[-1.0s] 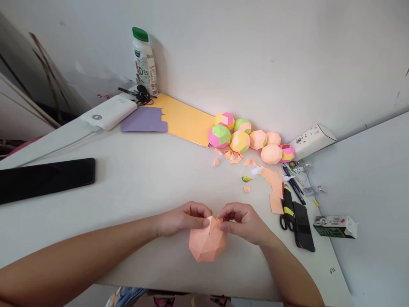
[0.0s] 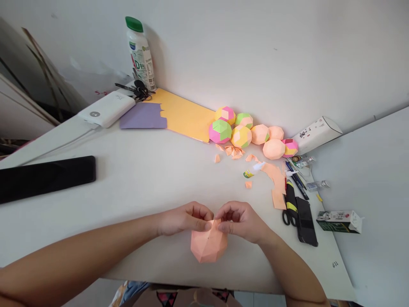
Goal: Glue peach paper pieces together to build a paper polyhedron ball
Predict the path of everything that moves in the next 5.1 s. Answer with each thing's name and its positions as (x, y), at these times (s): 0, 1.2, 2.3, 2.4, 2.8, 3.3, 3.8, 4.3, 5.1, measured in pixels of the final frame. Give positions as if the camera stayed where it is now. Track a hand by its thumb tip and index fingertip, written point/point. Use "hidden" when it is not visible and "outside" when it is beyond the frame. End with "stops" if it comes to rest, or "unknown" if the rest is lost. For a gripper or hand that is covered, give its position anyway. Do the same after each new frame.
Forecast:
unfinished peach paper polyhedron: (209, 242) (220, 219) (220, 224) (220, 227) (218, 206) (214, 205) (213, 209) (218, 209) (228, 227)
left hand: (212, 227)/(203, 232) (213, 207)/(224, 206) (214, 221)/(211, 221) (214, 225)/(211, 224) (206, 196)/(218, 187) (209, 190)/(225, 188) (210, 209)/(217, 188) (214, 231)/(218, 192) (214, 242)/(223, 229)
right hand: (217, 227)/(217, 220) (238, 217)/(245, 214) (232, 199)/(222, 206) (227, 209)/(221, 214) (228, 223)/(228, 227) (230, 221)/(224, 222) (225, 218)/(222, 210) (228, 210)/(224, 210) (229, 212)/(226, 218)

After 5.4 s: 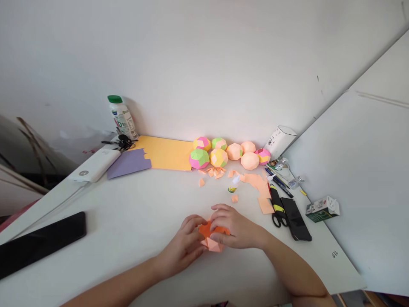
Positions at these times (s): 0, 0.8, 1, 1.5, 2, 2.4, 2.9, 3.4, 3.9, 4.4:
unfinished peach paper polyhedron: (214, 236) (216, 245) (227, 252) (221, 243) (219, 246) (220, 250) (221, 251) (222, 251) (221, 241) (221, 238)
small glue bottle with yellow label: (234, 183) (234, 183) (234, 183) (238, 184) (234, 221) (232, 223) (233, 217) (244, 184) stops
left hand: (204, 244)/(207, 245) (208, 235)/(207, 247) (223, 232)/(216, 244) (216, 223)/(212, 234) (213, 224)/(213, 235) (214, 226)/(212, 236) (215, 228)/(212, 238) (215, 228)/(213, 240) (213, 225)/(213, 236) (218, 231)/(217, 241)
right hand: (212, 236)/(211, 235) (223, 215)/(223, 221) (243, 189)/(244, 186) (236, 193)/(234, 183) (240, 227)/(227, 216) (239, 226)/(227, 219) (237, 222)/(228, 214) (240, 188)/(244, 181) (246, 191)/(249, 187) (225, 229)/(222, 225)

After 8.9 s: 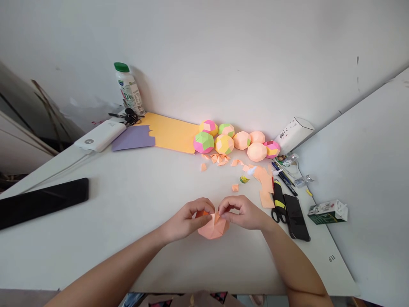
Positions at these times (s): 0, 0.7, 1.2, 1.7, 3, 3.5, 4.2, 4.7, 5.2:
unfinished peach paper polyhedron: (213, 226) (217, 226) (218, 227) (217, 227) (220, 214) (215, 205) (211, 205) stops
left hand: (211, 215)/(214, 221) (214, 217)/(209, 225) (214, 218)/(210, 226) (217, 219)/(211, 227) (200, 191)/(219, 197) (206, 199)/(219, 193) (212, 225)/(209, 183) (212, 207)/(215, 187) (207, 197)/(215, 192)
right hand: (222, 215)/(219, 216) (220, 215)/(218, 216) (218, 216)/(217, 216) (217, 217)/(217, 217) (234, 207)/(236, 206) (232, 213)/(232, 214) (233, 208)/(229, 209) (229, 206)/(226, 208) (263, 174)/(266, 167)

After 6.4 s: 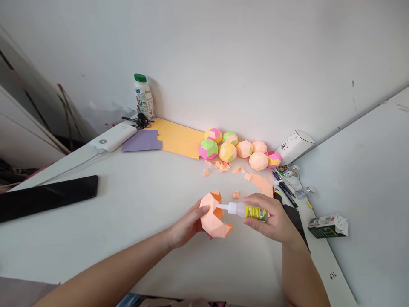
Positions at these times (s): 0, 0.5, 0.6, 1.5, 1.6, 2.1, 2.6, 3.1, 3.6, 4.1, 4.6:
unfinished peach paper polyhedron: (215, 216) (215, 219) (215, 219) (219, 226) stops
small glue bottle with yellow label: (247, 211) (247, 207) (249, 207) (256, 206) (255, 206) (254, 207) stops
left hand: (211, 204)/(221, 207) (212, 206)/(224, 207) (213, 206)/(225, 207) (217, 210)/(228, 216) (218, 211)/(228, 216) (220, 213)/(230, 212) (221, 212)/(232, 215) (221, 212)/(233, 214) (221, 212)/(232, 212) (222, 212)/(232, 213) (220, 211)/(231, 216)
right hand: (244, 220)/(240, 203) (243, 217)/(246, 200) (244, 218)/(249, 200) (252, 214)/(255, 197) (250, 215)/(253, 197) (248, 214)/(249, 198) (243, 216)/(244, 201) (243, 216)/(246, 200) (246, 214)/(248, 198) (245, 209)/(249, 195) (245, 215)/(247, 199)

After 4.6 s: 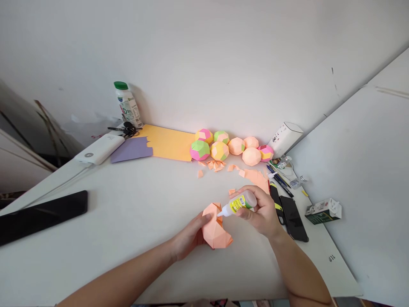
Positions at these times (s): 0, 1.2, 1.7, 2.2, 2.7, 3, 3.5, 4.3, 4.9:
unfinished peach paper polyhedron: (216, 227) (216, 229) (216, 230) (216, 230) (216, 230) (216, 232) (203, 206) (207, 212) (210, 218)
small glue bottle with yellow label: (240, 203) (242, 202) (241, 203) (241, 206) (242, 202) (248, 194) (240, 179) (248, 184) (253, 187)
left hand: (214, 211)/(226, 214) (212, 213)/(226, 214) (212, 213)/(226, 213) (212, 214)/(225, 213) (213, 214)/(226, 215) (211, 216)/(226, 219) (196, 194)/(210, 196) (204, 201)/(214, 202) (206, 205)/(217, 205)
right hand: (236, 211)/(239, 195) (238, 210)/(241, 195) (238, 211)/(240, 196) (237, 213)/(240, 198) (238, 210)/(241, 195) (252, 193)/(253, 184) (241, 188)/(247, 190) (236, 194)/(233, 197) (231, 190)/(229, 194)

